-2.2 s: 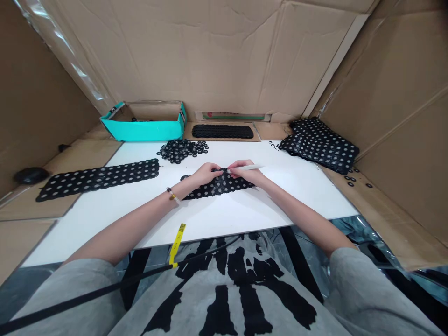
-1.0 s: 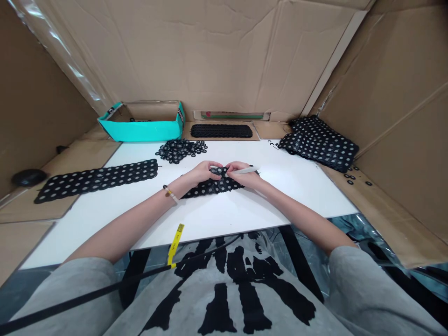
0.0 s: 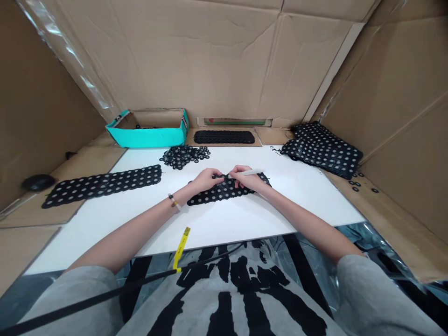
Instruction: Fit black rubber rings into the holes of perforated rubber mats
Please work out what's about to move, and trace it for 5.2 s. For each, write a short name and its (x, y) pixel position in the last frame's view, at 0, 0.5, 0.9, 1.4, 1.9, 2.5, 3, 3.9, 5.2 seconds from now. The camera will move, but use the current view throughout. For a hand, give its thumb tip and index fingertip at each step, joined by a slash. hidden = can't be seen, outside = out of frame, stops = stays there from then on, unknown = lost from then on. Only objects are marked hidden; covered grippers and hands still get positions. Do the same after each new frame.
black perforated rubber mat: (226, 189) (226, 190) (227, 190) (230, 188) (230, 189) (230, 188) (230, 189) (237, 190) (237, 190)
left hand: (225, 180)/(223, 181) (225, 187)/(225, 180) (225, 186)/(228, 176) (219, 181)/(220, 180) (222, 180)/(221, 183) (223, 181)/(221, 184) (222, 188)/(223, 178) (222, 182)/(219, 184) (221, 190)/(223, 180)

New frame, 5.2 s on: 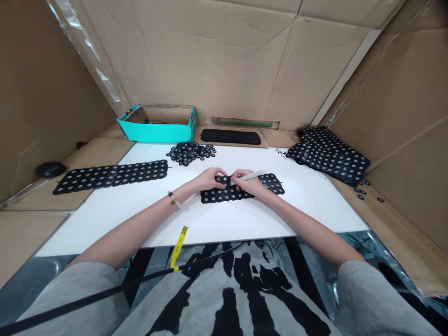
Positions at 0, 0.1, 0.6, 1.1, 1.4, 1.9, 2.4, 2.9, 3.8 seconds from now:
black perforated rubber mat: (241, 189) (241, 188) (242, 188) (247, 186) (247, 185) (246, 185) (246, 185) (247, 186) (253, 185)
left hand: (225, 188)/(227, 178) (226, 188)/(228, 177) (227, 185)/(230, 176) (225, 177)/(224, 176) (226, 177)/(224, 177) (227, 177)/(225, 178) (226, 184)/(225, 178) (227, 184)/(229, 175) (227, 179)/(224, 182)
right hand: (232, 178)/(234, 184) (231, 178)/(234, 184) (233, 177)/(235, 182) (234, 171)/(235, 174) (234, 174)/(232, 173) (233, 175)/(231, 176) (234, 176)/(234, 179) (234, 178)/(234, 182) (231, 173)/(234, 177)

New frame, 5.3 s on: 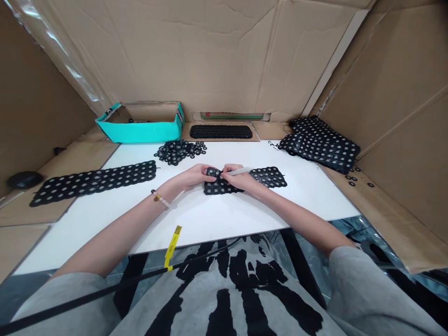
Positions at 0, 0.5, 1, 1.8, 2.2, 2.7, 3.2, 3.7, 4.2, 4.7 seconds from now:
left hand: (218, 182)/(220, 177) (218, 178)/(212, 181) (218, 177)/(214, 182) (218, 182)/(221, 174) (219, 180)/(219, 172) (218, 180)/(213, 179) (218, 184)/(215, 184) (219, 180)/(216, 182) (216, 184)/(217, 178) (218, 183)/(220, 177)

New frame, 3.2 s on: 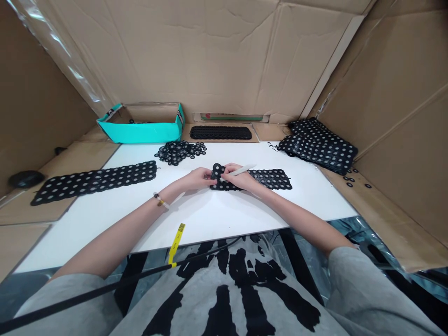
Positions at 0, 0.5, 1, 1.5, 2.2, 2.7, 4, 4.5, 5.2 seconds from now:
white pen-shaped tool: (238, 172) (239, 173) (241, 169) (237, 173) (244, 163) (240, 168) (237, 174) (243, 165) (241, 168)
left hand: (218, 184)/(215, 185) (219, 180)/(216, 183) (216, 184)/(217, 178) (218, 183)/(220, 177) (219, 179)/(217, 178) (220, 180)/(215, 180) (217, 183)/(218, 179) (218, 180)/(215, 180) (222, 180)/(219, 177)
right hand: (222, 175)/(227, 179) (223, 174)/(227, 178) (225, 168)/(228, 174) (221, 175)/(225, 181) (226, 164)/(230, 169) (222, 170)/(227, 174) (220, 175)/(223, 181) (222, 168)/(227, 174) (224, 171)/(229, 176)

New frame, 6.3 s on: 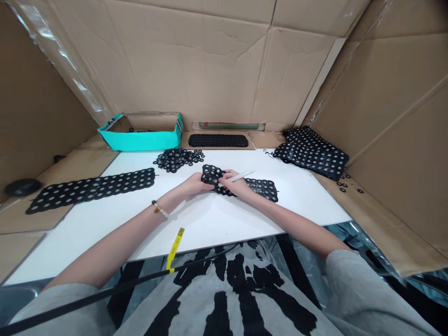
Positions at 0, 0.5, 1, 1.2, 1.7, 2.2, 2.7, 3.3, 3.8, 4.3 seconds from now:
black perforated rubber mat: (238, 187) (237, 186) (236, 186) (234, 186) (233, 185) (231, 184) (231, 184) (230, 181) (227, 181) (227, 182)
white pen-shaped tool: (237, 177) (237, 175) (244, 170) (241, 173) (240, 175) (240, 175) (237, 178) (245, 167) (240, 172) (241, 174)
left hand: (216, 188)/(217, 182) (215, 191)/(217, 182) (222, 185)/(218, 177) (221, 181)/(217, 175) (221, 181)/(218, 176) (216, 187)/(215, 176) (217, 185)/(216, 174) (219, 189)/(218, 183) (219, 177)/(218, 175) (220, 176)/(219, 175)
right hand: (219, 179)/(223, 186) (220, 177)/(224, 183) (222, 171)/(227, 176) (223, 173)/(226, 178) (223, 174)/(227, 180) (222, 175)/(227, 181) (220, 178)/(225, 184) (226, 165)/(231, 170) (223, 171)/(226, 178) (225, 170)/(226, 178)

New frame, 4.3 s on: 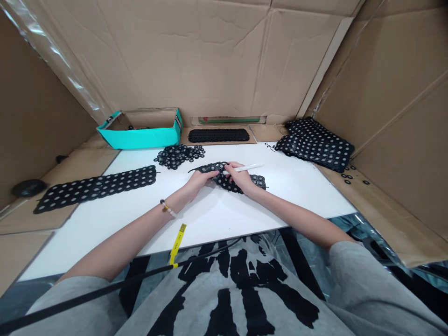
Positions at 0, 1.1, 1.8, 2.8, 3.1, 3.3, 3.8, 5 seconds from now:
white pen-shaped tool: (242, 169) (239, 171) (244, 165) (233, 175) (236, 169) (241, 165) (239, 169) (222, 144)
left hand: (221, 172)/(219, 171) (220, 171)/(218, 170) (214, 177)/(204, 182) (215, 176)/(207, 178) (214, 175)/(205, 181) (215, 173)/(213, 176) (215, 172)/(214, 170) unknown
right hand: (225, 165)/(227, 174) (224, 165)/(226, 175) (225, 163)/(228, 169) (219, 177)/(216, 177) (221, 171)/(221, 173) (225, 163)/(225, 164) (223, 167)/(223, 169) (197, 139)/(177, 146)

